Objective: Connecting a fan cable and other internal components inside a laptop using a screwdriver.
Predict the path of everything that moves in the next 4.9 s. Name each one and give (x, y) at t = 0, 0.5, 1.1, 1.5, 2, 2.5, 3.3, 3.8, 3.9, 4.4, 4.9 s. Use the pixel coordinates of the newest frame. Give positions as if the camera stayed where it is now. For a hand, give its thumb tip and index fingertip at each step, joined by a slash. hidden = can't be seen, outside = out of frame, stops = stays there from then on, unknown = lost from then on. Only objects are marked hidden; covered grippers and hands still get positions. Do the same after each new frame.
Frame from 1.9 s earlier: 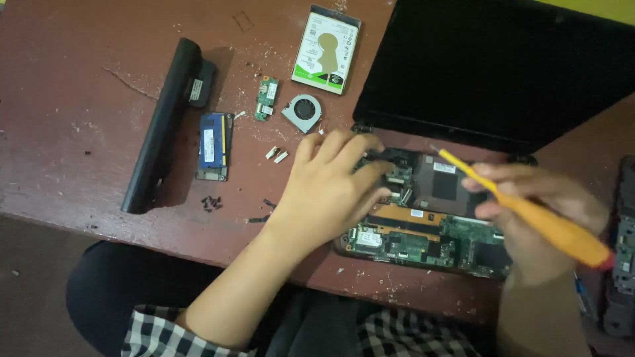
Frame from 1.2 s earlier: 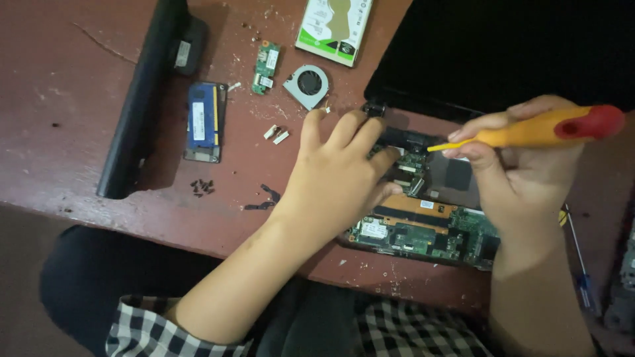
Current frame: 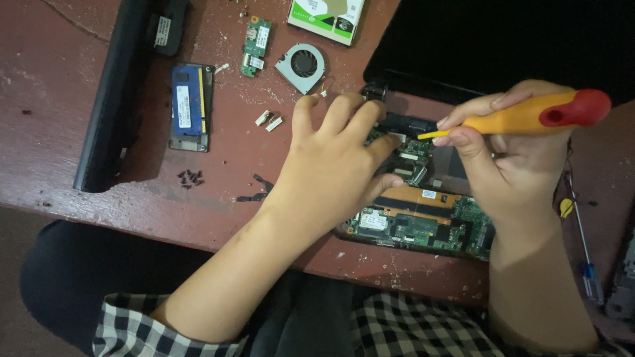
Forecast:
yellow screwdriver with red cap: (519, 117) (518, 117) (503, 121) (504, 111) (481, 109) (503, 121) (499, 105) (490, 114) (494, 109) (506, 105) (497, 116)
right hand: (457, 124)/(494, 105) (453, 122)/(495, 103) (458, 122)/(461, 118) (449, 117)/(454, 103) (453, 127)/(465, 91) (436, 133)/(468, 118) (450, 137)/(448, 115) (428, 133)/(469, 106) (427, 125)/(459, 97) (444, 127)/(457, 111) (435, 137)/(447, 122)

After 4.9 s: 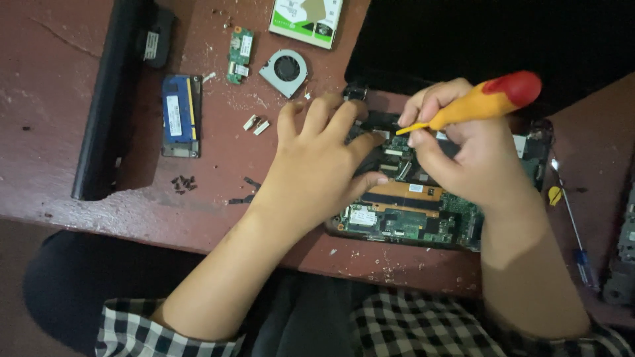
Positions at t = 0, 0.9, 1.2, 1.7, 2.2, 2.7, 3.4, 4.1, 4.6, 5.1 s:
yellow screwdriver with red cap: (470, 107) (469, 92) (441, 122) (473, 109) (473, 112) (471, 115) (456, 117) (459, 106) (468, 99) (466, 108)
left hand: (383, 184)/(374, 136) (382, 183)/(372, 140) (384, 185)/(369, 139) (383, 183)/(373, 140) (384, 184)/(374, 139) (382, 185)/(372, 139) (382, 187)/(373, 139) (384, 188)/(374, 140) (381, 193)/(380, 137) (4, 155)/(5, 125)
right hand: (414, 132)/(423, 116) (412, 122)/(416, 112) (385, 139)/(421, 114) (432, 119)/(429, 115) (417, 119)/(440, 101) (420, 129)/(421, 117) (416, 133)/(415, 122) (425, 125)/(416, 115) (418, 113)/(412, 129) (419, 119)/(411, 131)

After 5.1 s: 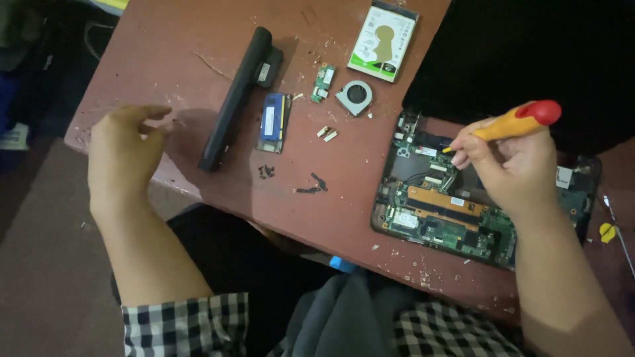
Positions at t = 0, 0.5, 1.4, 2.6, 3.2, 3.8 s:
yellow screwdriver with red cap: (504, 127) (575, 140) (588, 189) (567, 148) (538, 144) (531, 158)
tiny black screw: hidden hidden (453, 159) (462, 141) (451, 157) hidden
left hand: (163, 130)/(167, 112) (168, 122)/(164, 120) (443, 174)/(419, 167) (441, 167)/(441, 140) (441, 189)/(427, 157) (439, 192)/(423, 160)
right hand: (463, 134)/(455, 144) (521, 128)/(557, 123) (581, 205)/(589, 176) (522, 152)/(571, 119) (481, 145)/(506, 137) (485, 160)/(497, 153)

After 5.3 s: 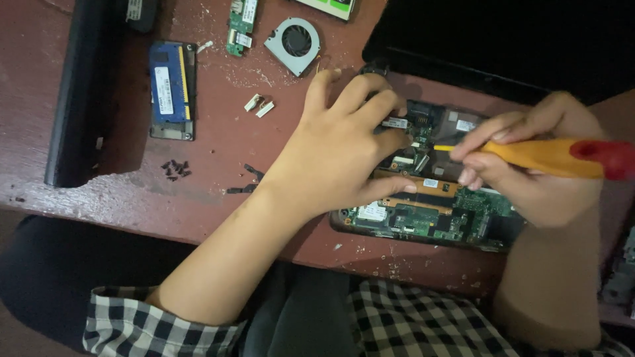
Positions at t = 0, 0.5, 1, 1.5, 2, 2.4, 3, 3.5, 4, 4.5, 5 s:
yellow screwdriver with red cap: (544, 156) (547, 140) (548, 137) (546, 148) (545, 149) (544, 139) (545, 141) (527, 164) (548, 137) (537, 149) (520, 150)
right hand: (497, 169)/(481, 146) (477, 155)/(483, 129) (490, 156)/(477, 144) (469, 155)/(486, 145) (471, 162)/(494, 138) (479, 153)/(476, 147) (468, 152)/(489, 134) (488, 173)/(476, 150) (490, 143)/(483, 140) (460, 162)/(479, 150) (441, 160)/(482, 142)

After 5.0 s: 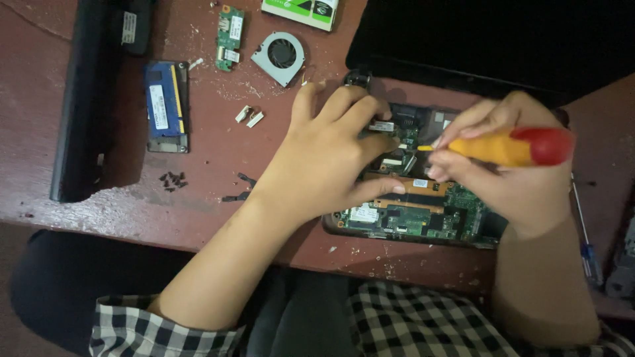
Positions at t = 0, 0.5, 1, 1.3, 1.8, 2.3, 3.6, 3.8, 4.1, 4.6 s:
yellow screwdriver with red cap: (498, 148) (522, 130) (508, 144) (503, 141) (490, 148) (624, 170) (615, 205) (595, 204) (569, 190) (551, 192)
left hand: (406, 190)/(383, 146) (402, 191)/(385, 147) (403, 189)/(387, 145) (406, 187)/(390, 144) (402, 185)/(388, 144) (365, 159)/(347, 151) (53, 8)/outside (23, 28)/(23, 28) (154, 150)/(128, 80) (172, 86)/outside
right hand: (425, 161)/(462, 142) (480, 145)/(477, 126) (444, 164)/(454, 135) (436, 154)/(460, 138) (423, 154)/(457, 145) (605, 178)/outside (577, 170)/(606, 158) (557, 182)/(578, 170) (533, 177)/(556, 168) (491, 164)/(539, 149)

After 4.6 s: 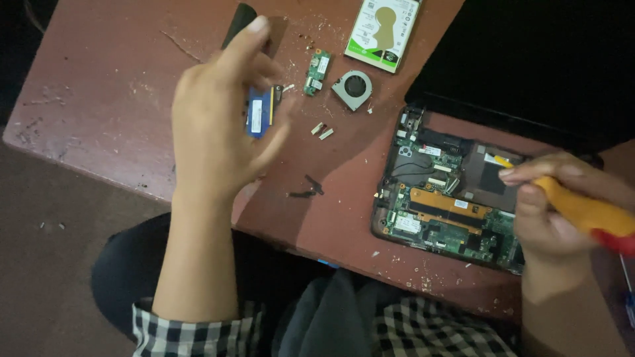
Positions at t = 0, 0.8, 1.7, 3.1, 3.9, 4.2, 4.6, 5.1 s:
yellow screwdriver with red cap: (575, 206) (427, 211) (615, 219) (536, 180) (501, 197) (523, 181) (539, 185) (501, 194)
short ribbon cable with white ends: (321, 131) hidden (326, 135) (464, 172) (464, 168) (458, 172) (467, 179) (445, 172)
left hand: (287, 96)/(268, 32) (361, 109)/(363, 68) (309, 121)/(305, 137) (462, 156)/(466, 155) (456, 149)/(461, 157) (455, 153)/(460, 156) (454, 155)/(464, 165) (438, 153)/(432, 159)
right hand: (523, 182)/(564, 169) (424, 212)/(424, 202) (570, 196)/(591, 182) (462, 181)/(506, 182) (463, 173)/(487, 186) (454, 185)/(496, 180) (467, 182)/(510, 187) (448, 180)/(483, 190)

